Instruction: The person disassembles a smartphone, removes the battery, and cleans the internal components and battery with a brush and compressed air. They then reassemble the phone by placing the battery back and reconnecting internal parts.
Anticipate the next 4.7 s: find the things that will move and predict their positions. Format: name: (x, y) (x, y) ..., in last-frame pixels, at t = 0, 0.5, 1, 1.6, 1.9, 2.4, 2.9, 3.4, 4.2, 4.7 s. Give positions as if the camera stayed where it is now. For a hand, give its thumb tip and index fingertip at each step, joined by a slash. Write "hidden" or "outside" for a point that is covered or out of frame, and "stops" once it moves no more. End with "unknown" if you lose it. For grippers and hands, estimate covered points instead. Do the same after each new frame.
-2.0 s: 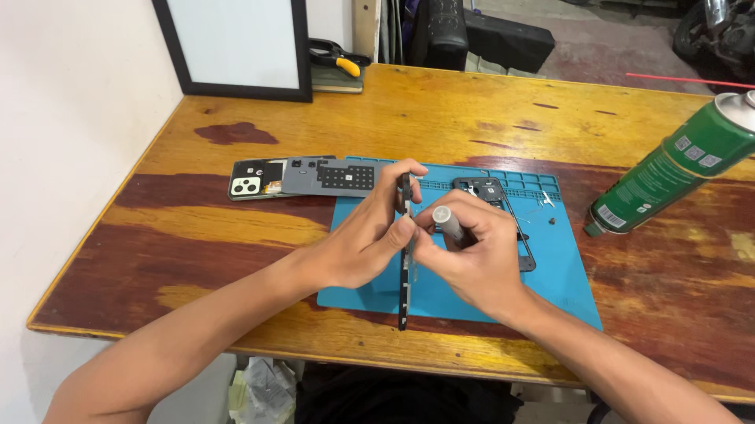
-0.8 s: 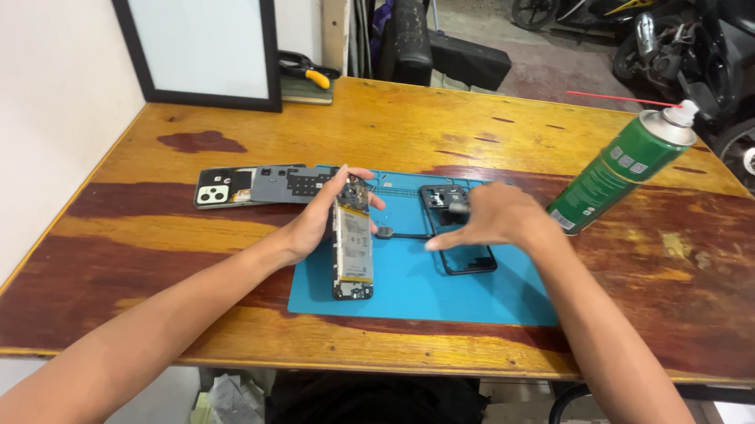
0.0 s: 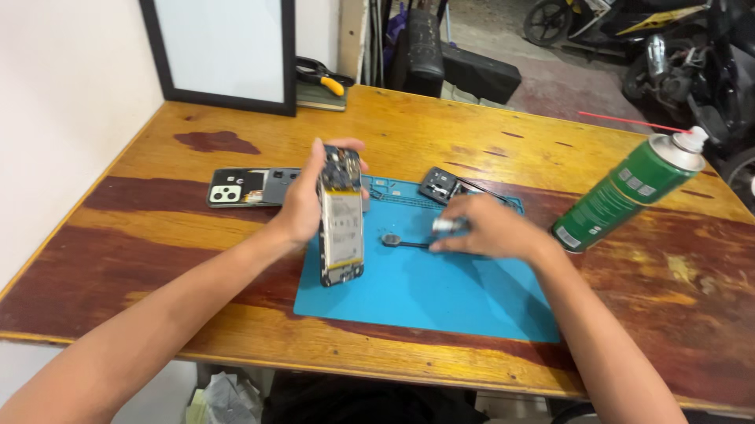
opened smartphone chassis: (341, 216) (299, 175) (299, 177) (353, 199) (390, 225) (404, 255) (403, 261) (393, 252) (385, 235) (385, 235)
white battery with yellow edges: (343, 228) (305, 183) (305, 185) (358, 210) (399, 232) (406, 255) (411, 261) (404, 252) (396, 234) (396, 234)
silver precision screwdriver: (453, 225) (420, 246) (433, 205) (435, 209) (460, 192) (421, 248) (419, 250) (416, 249) (426, 233) (460, 205)
small black cleaning brush: (418, 244) (392, 255) (414, 204) (418, 212) (442, 221) (443, 189) stops
left hand: (313, 140)/(361, 148) (246, 111)/(299, 110) (249, 112)/(301, 111) (323, 137)/(347, 120) (368, 216)/(380, 159) (360, 289)/(374, 207) (365, 421)/(400, 409) (346, 305)/(359, 295) (443, 401)/(457, 408) (460, 312)/(471, 328)
right hand: (436, 253)/(438, 234) (408, 257)/(411, 256) (425, 211)/(434, 203) (433, 216)/(442, 214) (433, 201)/(447, 184) (407, 292)/(405, 236) (402, 301)/(407, 235) (404, 297)/(405, 231) (408, 270)/(411, 220) (437, 232)/(442, 202)

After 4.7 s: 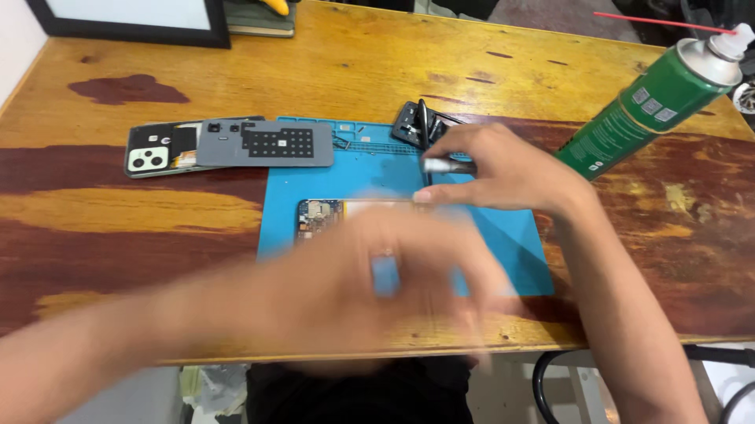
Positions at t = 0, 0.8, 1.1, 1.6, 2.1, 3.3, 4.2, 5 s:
opened smartphone chassis: (352, 218) (358, 225) (358, 229) (354, 232) (363, 252) (359, 234) stops
white battery with yellow edges: (368, 210) (380, 223) (380, 228) (375, 228) (384, 238) (377, 231) stops
silver precision screwdriver: (452, 166) (413, 220) (416, 233) (406, 236) (387, 230) (446, 223) (472, 224) (480, 232)
left hand: (463, 330)/(478, 349) (379, 265)/(394, 218) (376, 261)/(393, 221) (374, 262)/(388, 214) (392, 270)/(390, 208) (369, 278)/(391, 193) (318, 173)/(296, 164) (318, 173)/(303, 167)
right hand: (426, 201)/(430, 161) (433, 249)/(434, 214) (430, 256)/(430, 220) (437, 244)/(425, 211) (423, 227)/(436, 216) (459, 220)/(467, 202) (455, 200)/(477, 191) (448, 197)/(478, 199)

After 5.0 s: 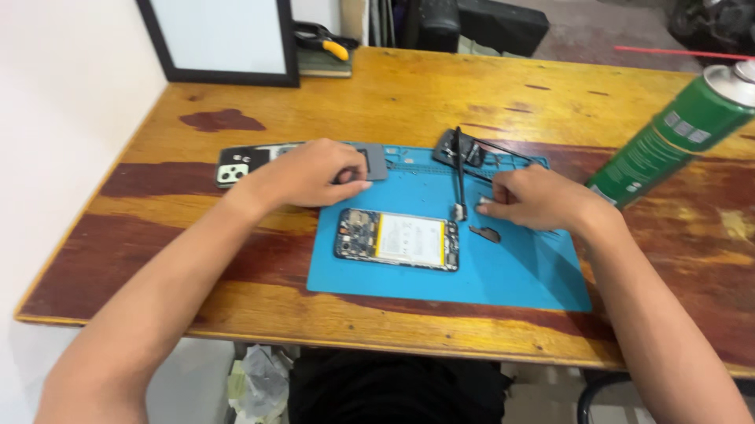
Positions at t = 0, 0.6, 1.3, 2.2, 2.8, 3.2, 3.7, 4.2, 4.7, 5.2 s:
opened smartphone chassis: (396, 239) (401, 241) (410, 248) (398, 252) (398, 252) (398, 252) (400, 253) (400, 251) (392, 248) (391, 249)
white battery with yellow edges: (410, 239) (411, 242) (417, 250) (372, 265) stops
silver precision screwdriver: (490, 205) (488, 204) (511, 199) stops
small black cleaning brush: (459, 173) (459, 173) (463, 175) (406, 218) (419, 208) (425, 223) (413, 229) (413, 222) (407, 249) (392, 253)
left hand: (364, 187)/(351, 182) (360, 275)/(375, 213) (403, 285)/(414, 256) (370, 176)/(339, 182) (365, 191)/(346, 191) (355, 225)/(316, 199) (361, 230)/(303, 207) (358, 221)/(307, 205) (358, 233)/(301, 210) (355, 282)/(362, 213)
right hand: (479, 209)/(508, 211) (472, 214)/(509, 212) (473, 198)/(456, 188) (435, 234)/(390, 210) (435, 222)/(401, 198) (438, 232)/(411, 218) (432, 242)/(398, 226) (433, 235)/(397, 215) (405, 279)/(407, 256) (396, 270)/(398, 256)

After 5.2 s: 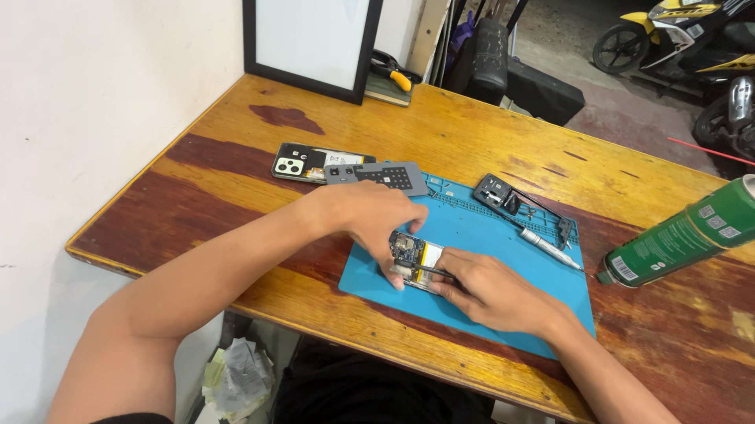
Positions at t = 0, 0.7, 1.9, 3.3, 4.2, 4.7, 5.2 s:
opened smartphone chassis: (432, 269) (433, 270) (435, 271) (432, 263) (448, 273) (440, 267) (441, 268)
white battery with yellow edges: (433, 261) (433, 261) (449, 278) (434, 259) (515, 218) (514, 224) (513, 225)
small black cleaning brush: (435, 272) (434, 245) (425, 235) (426, 279) (532, 194) (528, 201) (526, 201)
left hand: (390, 292)/(405, 230) (389, 290)/(411, 232) (389, 288)/(407, 240) (390, 282)/(425, 239) (433, 296)/(434, 256) (445, 270)/(436, 261) (426, 285)/(440, 273)
right hand: (432, 289)/(435, 277) (438, 261)/(424, 242) (432, 257)/(415, 238) (434, 284)/(444, 263) (520, 202)/(526, 211) (518, 208)/(526, 212) (518, 210)/(525, 210)

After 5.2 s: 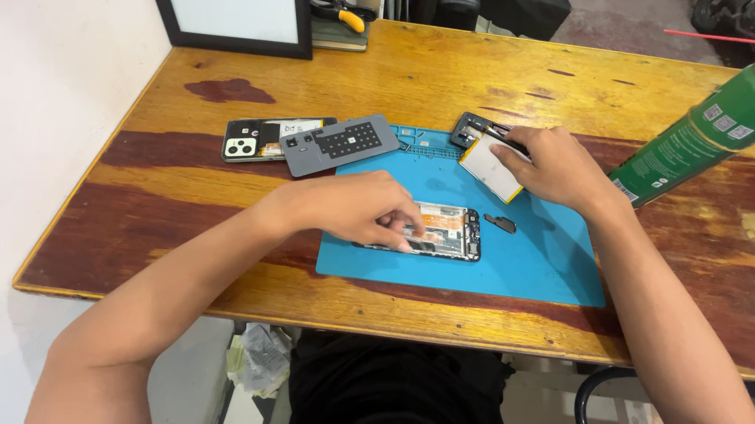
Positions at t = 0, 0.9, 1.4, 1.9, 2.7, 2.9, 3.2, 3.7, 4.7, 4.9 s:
opened smartphone chassis: (419, 231) (415, 229) (418, 229) (418, 233) (423, 229) (418, 243) (415, 240) (416, 266) (403, 270) (408, 264)
small black cleaning brush: (505, 139) (499, 138) (500, 137) (498, 136) (496, 131) stops
left hand: (404, 253)/(419, 236) (403, 218)/(402, 210) (436, 219)/(434, 209) (431, 219)/(429, 212) (443, 234)/(434, 218) (424, 232)/(426, 225) (417, 221)/(426, 219) (418, 274)/(444, 257) (393, 312)/(399, 279) (392, 312)/(393, 275)

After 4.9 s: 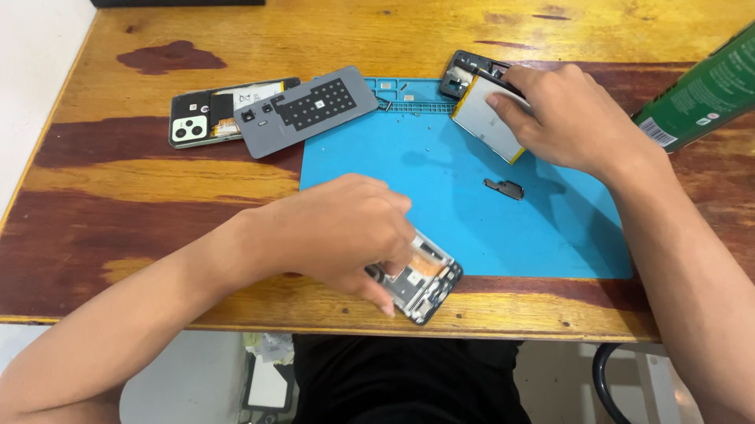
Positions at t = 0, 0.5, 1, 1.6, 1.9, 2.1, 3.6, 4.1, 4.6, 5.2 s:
opened smartphone chassis: (396, 261) (395, 241) (387, 261) (388, 248) (382, 244) (367, 253) (402, 231) (409, 230) (402, 244) (402, 244)
white battery with yellow edges: (492, 118) (475, 116) (438, 185) (426, 193) (414, 195) (403, 210) (423, 214) (409, 204) (382, 170) (394, 205)
small black cleaning brush: (495, 79) (494, 85) (472, 165) (442, 190) (426, 202) (422, 227) (437, 197) (422, 222) (426, 150) (431, 161)
left hand: (380, 321)/(380, 275) (414, 277)/(431, 212) (374, 266)/(381, 255) (378, 247)/(381, 238) (365, 244)/(375, 229) (351, 259)/(368, 243) (396, 234)/(399, 187) (381, 234)/(391, 189) (367, 108)/(371, 118) (366, 120)/(436, 136)
right hand: (496, 100)/(509, 90) (484, 101)/(497, 100) (444, 173)/(451, 164) (425, 197)/(416, 180) (419, 210)/(405, 187) (419, 237)/(398, 207) (430, 254)/(429, 195) (443, 230)/(423, 193) (436, 159)/(440, 161) (432, 172)/(460, 180)

